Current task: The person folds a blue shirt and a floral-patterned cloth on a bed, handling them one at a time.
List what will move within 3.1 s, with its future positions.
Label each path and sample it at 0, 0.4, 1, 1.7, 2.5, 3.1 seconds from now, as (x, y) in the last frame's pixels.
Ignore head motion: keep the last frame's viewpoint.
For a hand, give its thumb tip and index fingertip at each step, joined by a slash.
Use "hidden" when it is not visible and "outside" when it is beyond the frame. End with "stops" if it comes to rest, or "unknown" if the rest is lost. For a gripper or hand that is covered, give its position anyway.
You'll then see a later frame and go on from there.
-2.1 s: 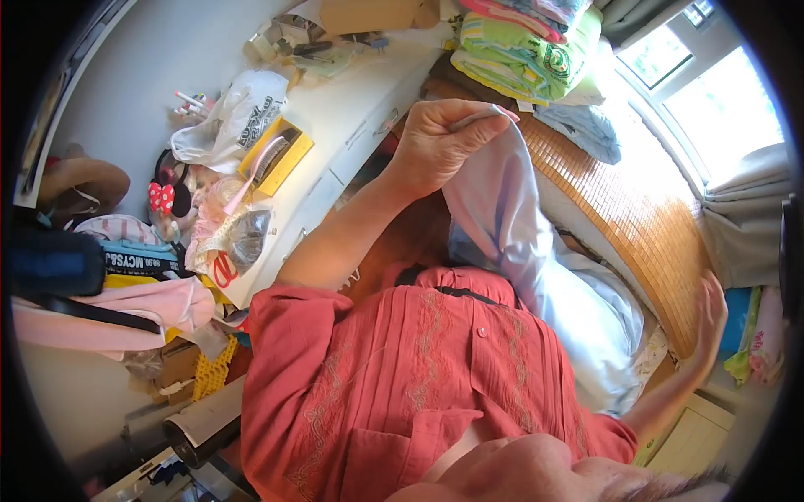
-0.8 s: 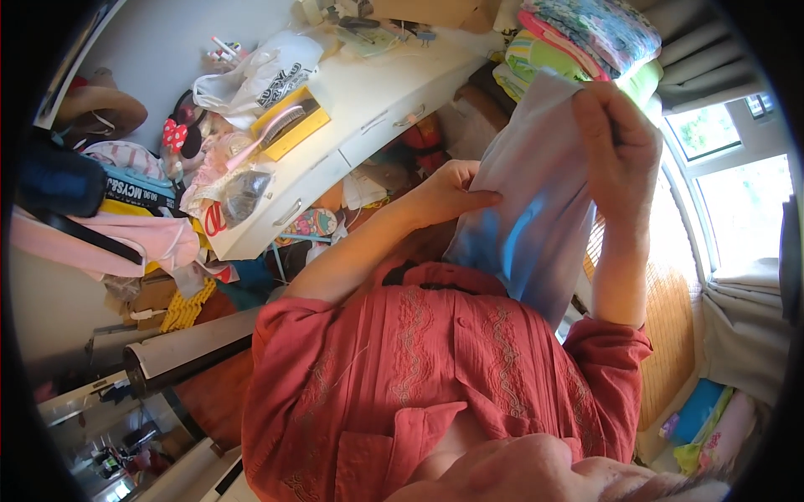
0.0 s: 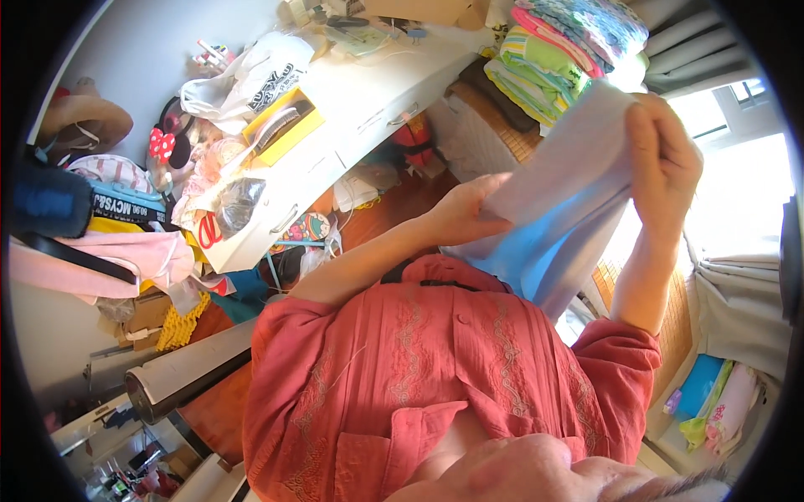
large light blue cloth: (555, 216) (492, 222) (484, 256) (511, 239) (505, 231) (519, 255)
left hand: (505, 219)/(511, 181) (479, 185)/(490, 185) (445, 225)/(459, 207) (482, 228)/(492, 216) (481, 224)/(481, 192) (494, 240)/(487, 232)
right hand: (633, 116)/(626, 107) (516, 163)/(512, 157) (478, 244)/(466, 237) (538, 197)/(524, 183) (531, 170)/(505, 150) (546, 214)/(535, 195)

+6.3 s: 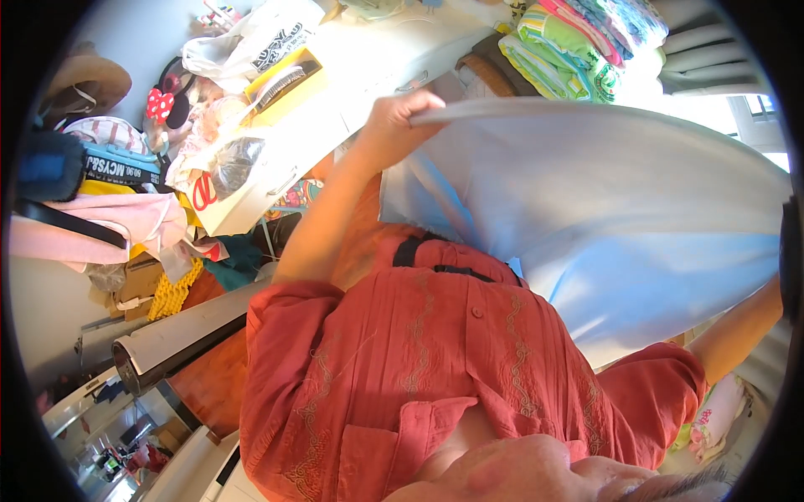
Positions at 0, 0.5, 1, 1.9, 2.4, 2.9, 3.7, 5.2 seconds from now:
large light blue cloth: (584, 226) (581, 245) (562, 211) (505, 231) (551, 226) (551, 220) (523, 283) (516, 163)
left hand: (437, 128)/(434, 126) (400, 153)/(403, 153) (397, 134)/(412, 122) (477, 196)/(479, 182) (468, 183)/(466, 177) (456, 169)/(461, 159) (390, 247)/(406, 211) (360, 144)/(369, 145)

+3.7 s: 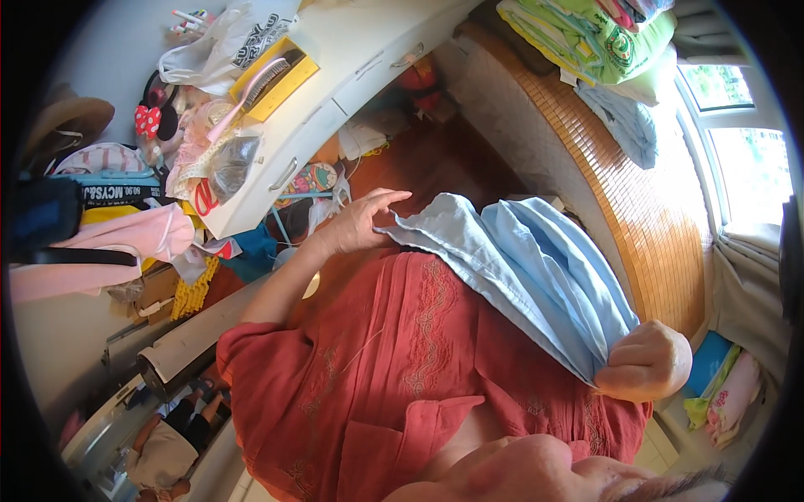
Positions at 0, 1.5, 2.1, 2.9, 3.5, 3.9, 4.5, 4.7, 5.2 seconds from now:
large light blue cloth: (534, 276) (522, 143) (518, 171) (507, 157) (435, 174) (417, 163) (461, 127) (472, 133) (459, 159)
left hand: (396, 236)/(410, 198) (350, 134)/(362, 134) (288, 137)/(296, 130) (311, 131)/(325, 134) (361, 138)/(378, 139) (359, 130)/(373, 129) (425, 103)/(433, 105) (411, 92)/(428, 95) (414, 93)/(431, 103)
right hand: (598, 384)/(601, 377) (618, 24)/(621, 28) (675, 141)/(677, 144) outside/(545, 0) (360, 74)/(371, 66) (351, 82)/(365, 72) (392, 68)/(402, 64) (403, 86)/(405, 76) (432, 118)/(431, 109)

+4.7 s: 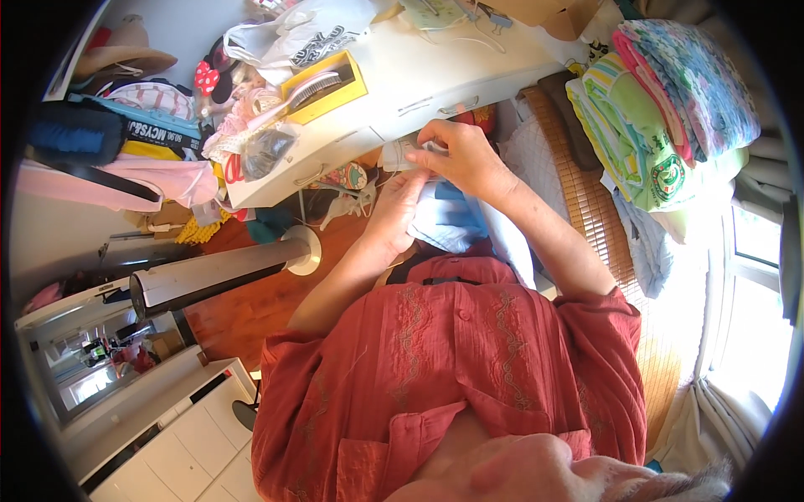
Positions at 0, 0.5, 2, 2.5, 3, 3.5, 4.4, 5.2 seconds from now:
large light blue cloth: (465, 223) (441, 245) (456, 263) (442, 246) (440, 259) (446, 257) (490, 197) (535, 196)
left hand: (424, 164)/(442, 170) (424, 168)/(439, 180) (366, 321)/(354, 304) (379, 330)/(377, 314) (388, 335)/(389, 322) (395, 346)/(397, 332) (358, 171)/(365, 161) (329, 121)/(328, 112)
right hand: (417, 158)/(426, 145) (431, 198)/(434, 188) (487, 220)/(482, 209) (421, 200)/(410, 205) (446, 228)/(427, 227) (482, 207)/(481, 194) (598, 126)/(596, 115) (728, 133)/(736, 127)

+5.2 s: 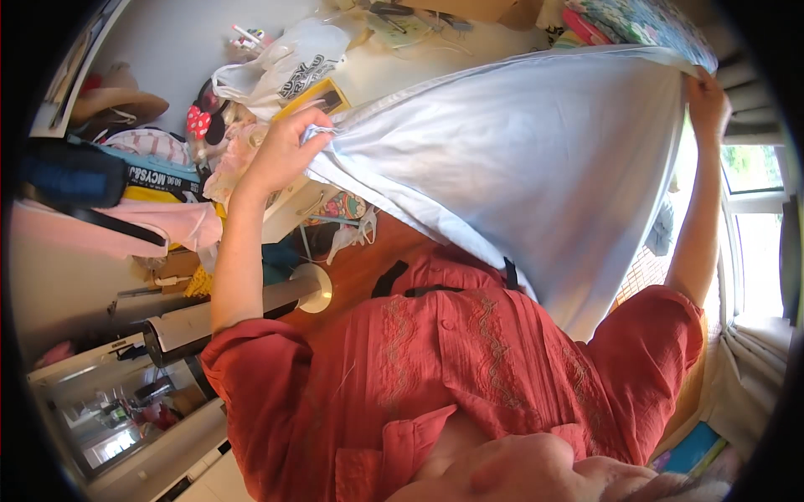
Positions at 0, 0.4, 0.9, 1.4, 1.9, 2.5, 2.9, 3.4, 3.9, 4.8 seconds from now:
large light blue cloth: (528, 169) (515, 150) (490, 137) (479, 153) (461, 188) (481, 176) (505, 177) (527, 200) (508, 190) (514, 156)
left hand: (327, 135)/(324, 128) (273, 129)/(270, 123) (271, 193)/(267, 190) (296, 262)/(295, 260) (283, 225)/(286, 224) (294, 192)/(306, 186) (360, 200)/(361, 197) (501, 131)/(489, 126) (466, 110)/(466, 134) (442, 77)/(441, 78)
right hand: (686, 69)/(692, 62) (680, 34)/(677, 22) (624, 23)/(613, 11) (544, 4)/(528, 1) (579, 29)/(578, 37) (563, 34)/(562, 43) (553, 53)/(548, 47) (493, 125)/(481, 99) (521, 146)/(519, 132) (550, 117)/(543, 109)

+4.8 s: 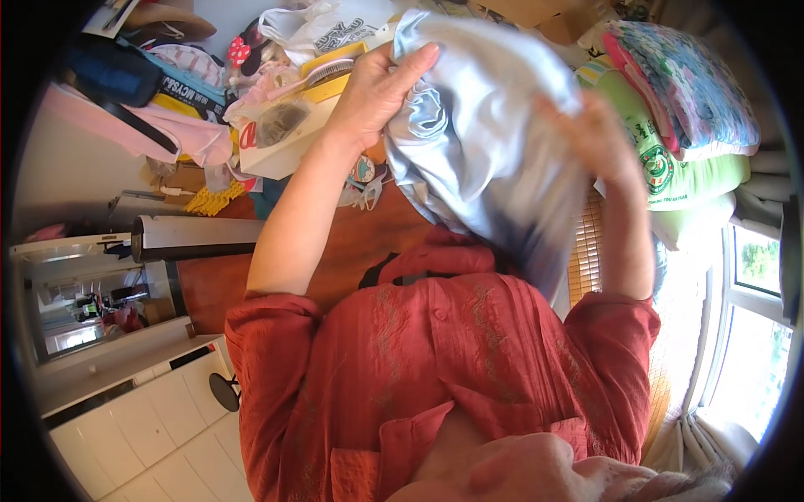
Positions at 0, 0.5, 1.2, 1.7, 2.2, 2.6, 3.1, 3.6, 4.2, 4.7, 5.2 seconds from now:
large light blue cloth: (490, 144) (575, 139) (559, 155) (561, 165) (552, 167) (540, 180) (559, 179) (629, 194) (537, 204) (565, 225) (604, 233)
left hand: (425, 51)/(435, 56) (411, 88)/(416, 37) (372, 96)/(384, 72) (387, 64)/(396, 57) (396, 47)/(409, 53) (447, 34)/(458, 42) (566, 66)/(569, 69) (655, 111)/(664, 114) (526, 170)/(594, 127) (587, 175)/(594, 178) (587, 23)/(599, 22)

